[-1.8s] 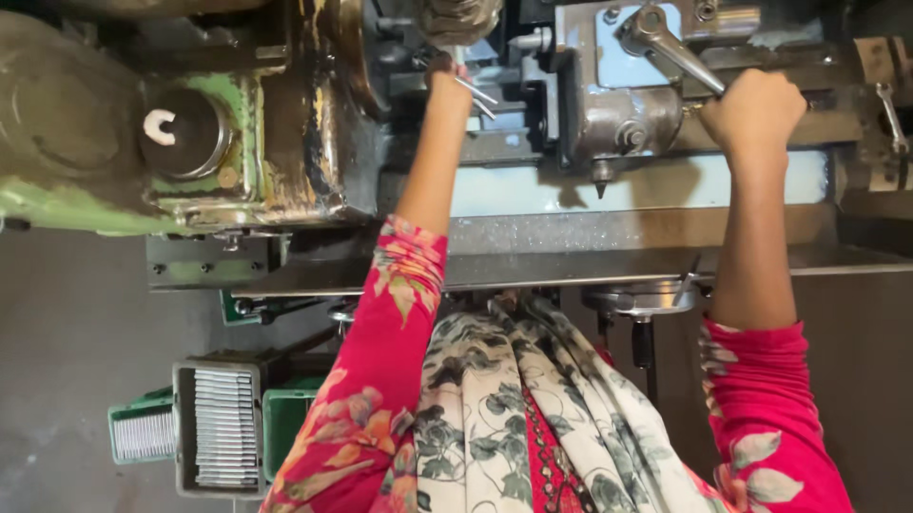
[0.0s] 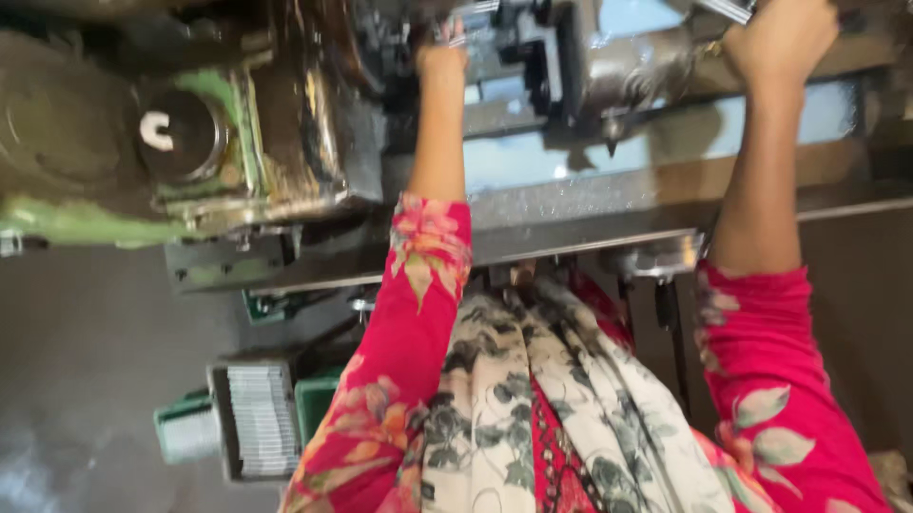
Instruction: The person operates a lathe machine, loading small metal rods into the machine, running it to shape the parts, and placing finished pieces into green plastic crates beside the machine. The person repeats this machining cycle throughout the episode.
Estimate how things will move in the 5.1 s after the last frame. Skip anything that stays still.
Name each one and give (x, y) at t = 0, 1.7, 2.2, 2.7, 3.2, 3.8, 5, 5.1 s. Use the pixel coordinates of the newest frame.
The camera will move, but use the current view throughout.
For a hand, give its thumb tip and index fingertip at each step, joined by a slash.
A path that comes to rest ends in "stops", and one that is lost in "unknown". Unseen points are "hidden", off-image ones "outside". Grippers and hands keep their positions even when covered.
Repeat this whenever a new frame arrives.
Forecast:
steel lever with black knob: (728, 9) hidden outside (705, 5) outside stops
round steel clamp collar with bolt: (451, 38) (442, 37) (440, 42) (436, 47) (437, 57) (436, 80) (574, 88) (577, 87)
small steel rod: (474, 9) hidden (469, 7) (459, 14) (464, 13) (463, 16) (566, 160) (569, 162)
flat metal snap gauge: (699, 248) (699, 248) (699, 248) (699, 248) (699, 248) (714, 228) (587, 210) (583, 209)
left hand: (419, 17)/outside (408, 21)/(417, 11) (406, 4)/outside (400, 8)/(410, 7) (405, 11)/outside (391, 49)/(404, 36) (552, 102)/(597, 123) (553, 103)/(602, 122)

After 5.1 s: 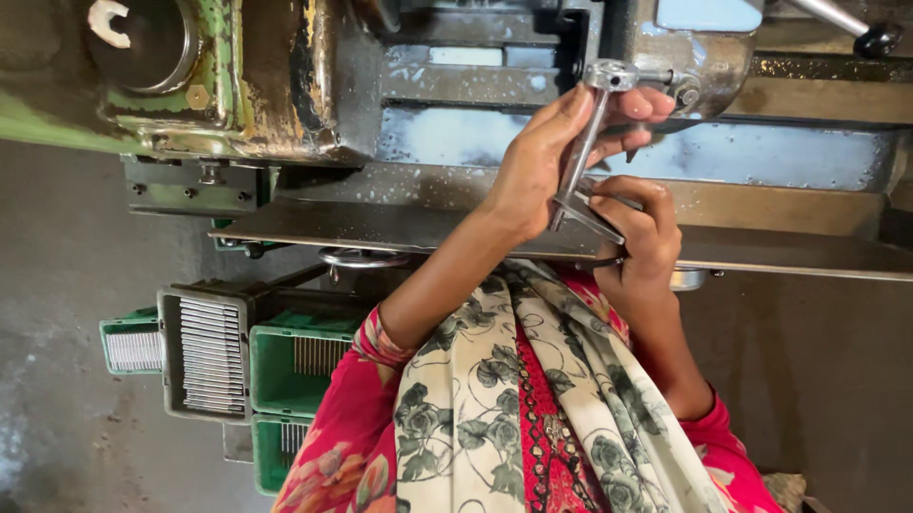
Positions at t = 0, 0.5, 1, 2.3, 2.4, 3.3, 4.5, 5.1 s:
round steel clamp collar with bolt: (609, 76) (604, 69) (599, 89) (574, 125) (554, 123) (615, 137) (494, 78) (650, 153)
small steel rod: (581, 157) (599, 168) (614, 184) (560, 175) (547, 171) (588, 176) (486, 171) (621, 184)
flat metal snap gauge: (592, 222) (640, 202) (662, 206) (586, 250) (586, 240) (583, 234) (640, 236) (590, 263)
left hand: (579, 88)/(626, 121) (611, 184)/(643, 92) (618, 196)/(625, 139) (564, 141)/(617, 150) (531, 122)/(592, 124) (580, 157)/(627, 142) (461, 105)/(491, 152) (614, 189)/(636, 207)
right hand: (603, 221)/(600, 197) (641, 209)/(635, 195) (665, 207)/(656, 204) (578, 255)/(577, 223) (596, 248)/(597, 222) (580, 207)/(604, 199) (661, 215)/(686, 190) (593, 242)/(616, 242)

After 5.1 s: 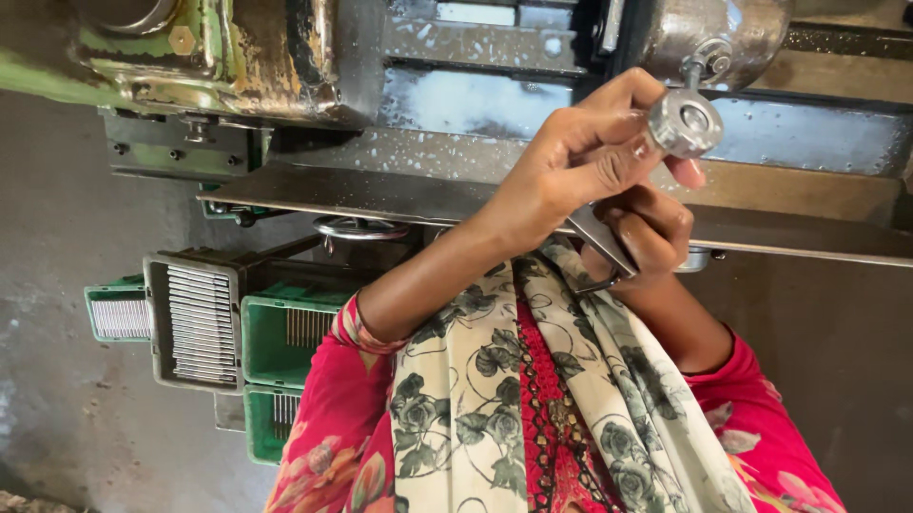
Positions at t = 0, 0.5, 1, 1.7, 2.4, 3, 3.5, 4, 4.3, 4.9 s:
round steel clamp collar with bolt: (686, 123) (710, 186) (437, 75) (651, 182) (681, 268) (280, 214) (313, 258) (356, 213) (440, 149) (483, 205)
small steel rod: (649, 157) (643, 198) (476, 162) (645, 186) (681, 269) (285, 237) (316, 261) (359, 218) (441, 152) (484, 207)
flat metal snap gauge: (603, 242) (611, 277) (682, 248) (625, 268) (616, 324) (893, 61) (867, 73) stops
hex key: hidden hidden hidden hidden hidden hidden hidden hidden (501, 113) (518, 184)
left hand: (644, 161)/(662, 183) (678, 219)/(688, 224) (441, 118)/(464, 101) (598, 206)/(646, 222) (623, 274)/(668, 268) (302, 221)/(294, 211) (324, 235)/(330, 242) (375, 194)/(374, 197) (463, 135)/(460, 149) (495, 176)/(475, 199)
right hand: (604, 220)/(630, 221) (590, 246)/(619, 232) (660, 218)/(689, 240) (578, 239)/(590, 248) (579, 259)/(605, 256) (882, 70)/(897, 69) (732, 119)/(744, 108) (649, 108)/(661, 109) (517, 120)/(509, 132) (502, 165)/(508, 184)

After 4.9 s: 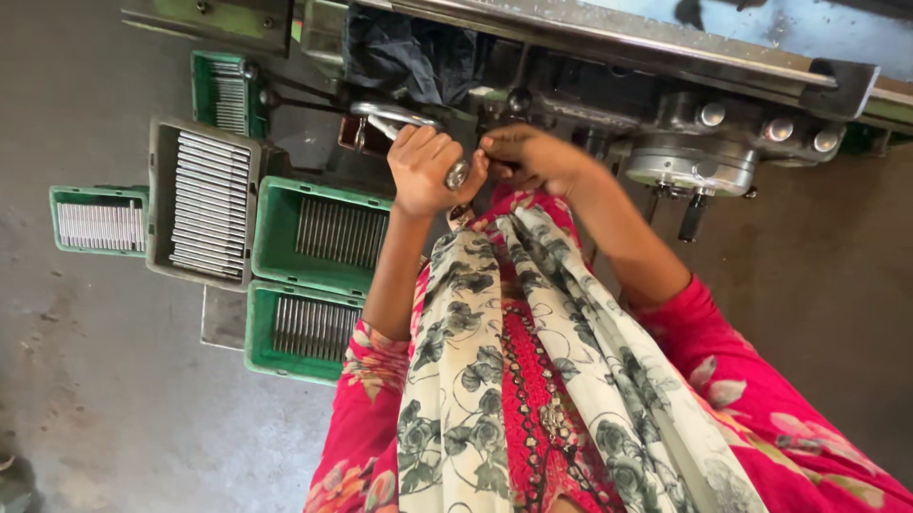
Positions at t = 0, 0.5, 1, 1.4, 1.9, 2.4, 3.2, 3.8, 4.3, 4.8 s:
round steel clamp collar with bolt: (456, 174) (468, 175) (487, 166) (620, 136) (602, 187) (604, 157) (498, 137) (486, 149) (507, 195) (504, 228)
small steel rod: (458, 177) (469, 178) (480, 227) (349, 221) hidden hidden hidden hidden hidden hidden
small steel rod: hidden hidden hidden hidden hidden hidden (402, 158) (484, 164) (505, 209) (505, 236)
left hand: (473, 145)/(449, 166) (482, 159)/(465, 164) (465, 149)/(481, 167) (360, 224)/(339, 204) (399, 247)/(396, 225) (371, 330)/(359, 301) (415, 172)/(424, 155) (468, 151)/(494, 148) (514, 211)/(502, 174) (519, 268)/(520, 227)
right hand: (481, 139)/(485, 160) (494, 156)/(495, 189) (493, 164)/(500, 159) (628, 140)/(640, 139) (621, 188)/(628, 184) (615, 163)/(619, 158) (523, 142)/(531, 135) (504, 168)/(523, 160) (536, 182)/(516, 199) (516, 218)/(516, 237)

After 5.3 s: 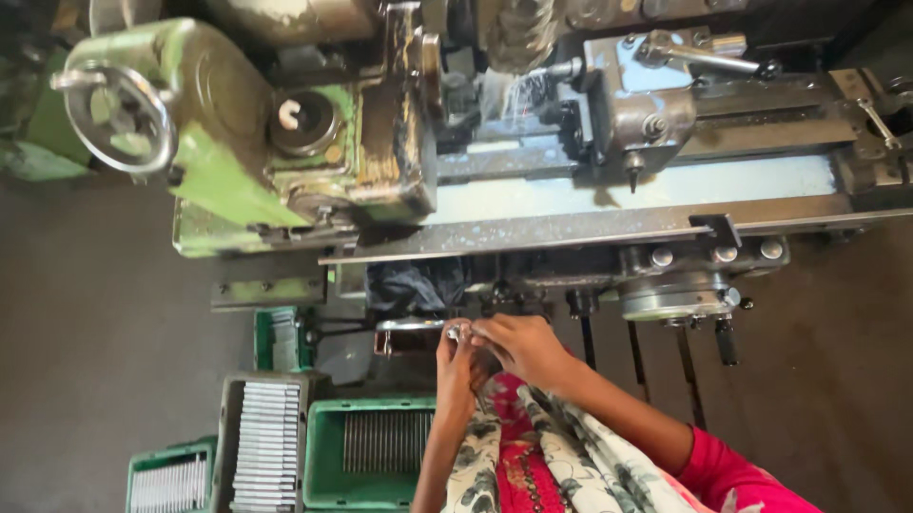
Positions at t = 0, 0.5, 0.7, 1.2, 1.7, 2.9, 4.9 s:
steel lever with black knob: (709, 60) (709, 60) (709, 60) (709, 60) (709, 60) (724, 69) (733, 62)
round steel clamp collar with bolt: (458, 333) (483, 290) (503, 264) (528, 183) (521, 138) (511, 99) (501, 107)
small steel rod: (462, 346) (485, 350) (505, 281) (543, 245) (537, 187) (524, 90) hidden
hex key: hidden (523, 291) (543, 273) (603, 181) (774, 101) (748, 223) (748, 223)
left hand: (461, 326)/(468, 328) (502, 287)/(503, 293) (526, 265)/(518, 273) (550, 188)/(548, 212) (525, 128)/(529, 148) (510, 63)/(508, 73) (482, 81)/(484, 85)
right hand: (482, 339)/(478, 325) (532, 313)/(526, 292) (543, 283)/(550, 268) (569, 181)/(590, 179) (762, 111)/(743, 140) (758, 96)/(768, 92) (764, 100)/(772, 87)

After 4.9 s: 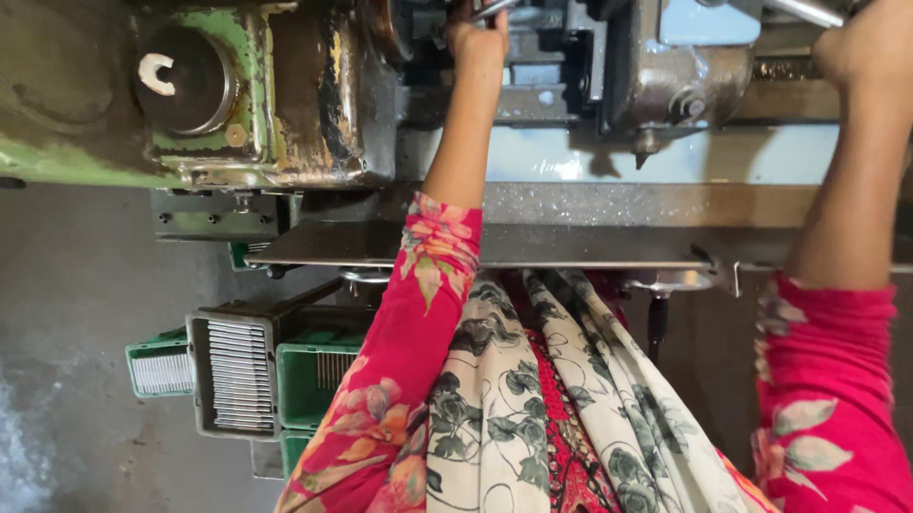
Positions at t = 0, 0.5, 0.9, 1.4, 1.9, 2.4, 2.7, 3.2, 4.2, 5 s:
steel lever with black knob: (806, 11) (791, 37) (806, 15) (806, 15) hidden hidden hidden hidden hidden hidden
round steel clamp collar with bolt: (481, 13) (473, 30) (466, 43) (374, 22) (314, 302) (393, 284) (395, 307) (402, 341) (410, 310) (531, 325)
small steel rod: hidden hidden hidden (408, 87) (317, 306) (393, 285) (396, 306) (403, 343) (402, 322) hidden
right hand: (831, 48)/(849, 29) (820, 71)/(834, 58) unknown

